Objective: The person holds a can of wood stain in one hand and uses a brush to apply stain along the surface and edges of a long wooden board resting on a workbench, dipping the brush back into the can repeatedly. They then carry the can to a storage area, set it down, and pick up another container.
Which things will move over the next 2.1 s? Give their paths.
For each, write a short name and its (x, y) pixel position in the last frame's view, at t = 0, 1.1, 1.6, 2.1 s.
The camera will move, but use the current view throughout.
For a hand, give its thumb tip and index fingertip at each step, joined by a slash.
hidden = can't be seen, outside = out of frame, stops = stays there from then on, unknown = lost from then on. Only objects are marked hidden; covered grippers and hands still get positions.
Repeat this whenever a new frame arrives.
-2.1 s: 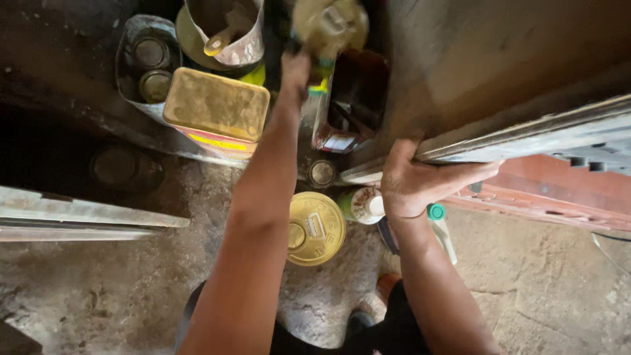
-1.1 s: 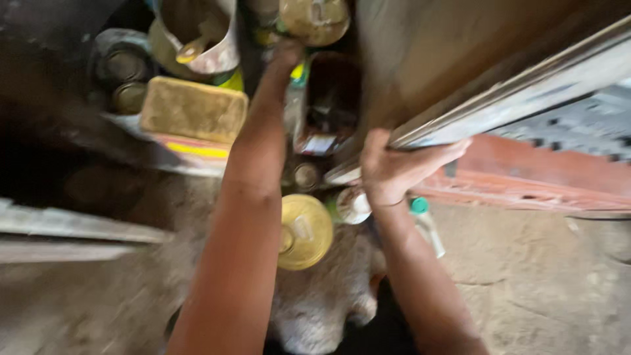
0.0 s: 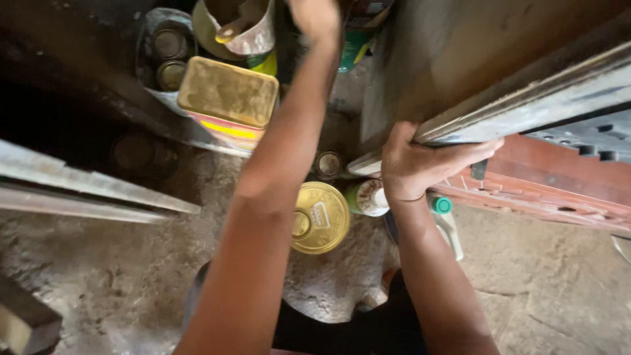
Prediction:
green and yellow paint can with gold lid: (353, 47) (347, 40) (342, 38) (353, 26)
open rectangular metal tin: (363, 12) outside stops
left hand: outside (342, 9)/outside outside outside
right hand: (417, 127)/(498, 142) (429, 126)/(515, 143) (448, 120)/(565, 157) (451, 127)/(567, 163)

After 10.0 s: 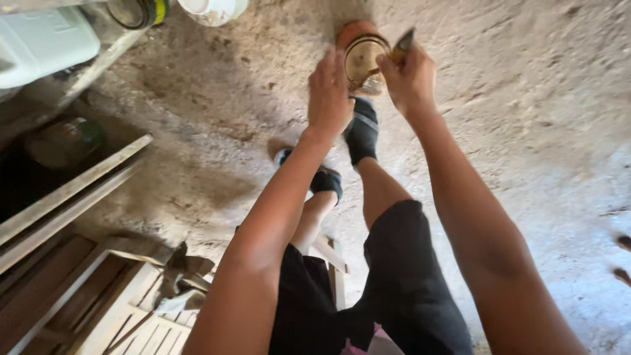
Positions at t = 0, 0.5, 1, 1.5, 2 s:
small orange can of wood stain: (363, 55) (367, 47) (364, 53) (300, 160) (286, 300)
paintbrush with yellow and black handle: (388, 64) (479, 143) (457, 123) (427, 150) (365, 206)
left hand: (346, 90)/(340, 50) (373, 58)/(381, 28) (358, 55)/(371, 15) (332, 142)/(274, 149) (311, 275)/(270, 298)
right hand: (381, 53)/(395, 50) (475, 136)/(489, 137) (456, 114)/(466, 113) (432, 119)/(443, 119) (380, 174)/(380, 172)

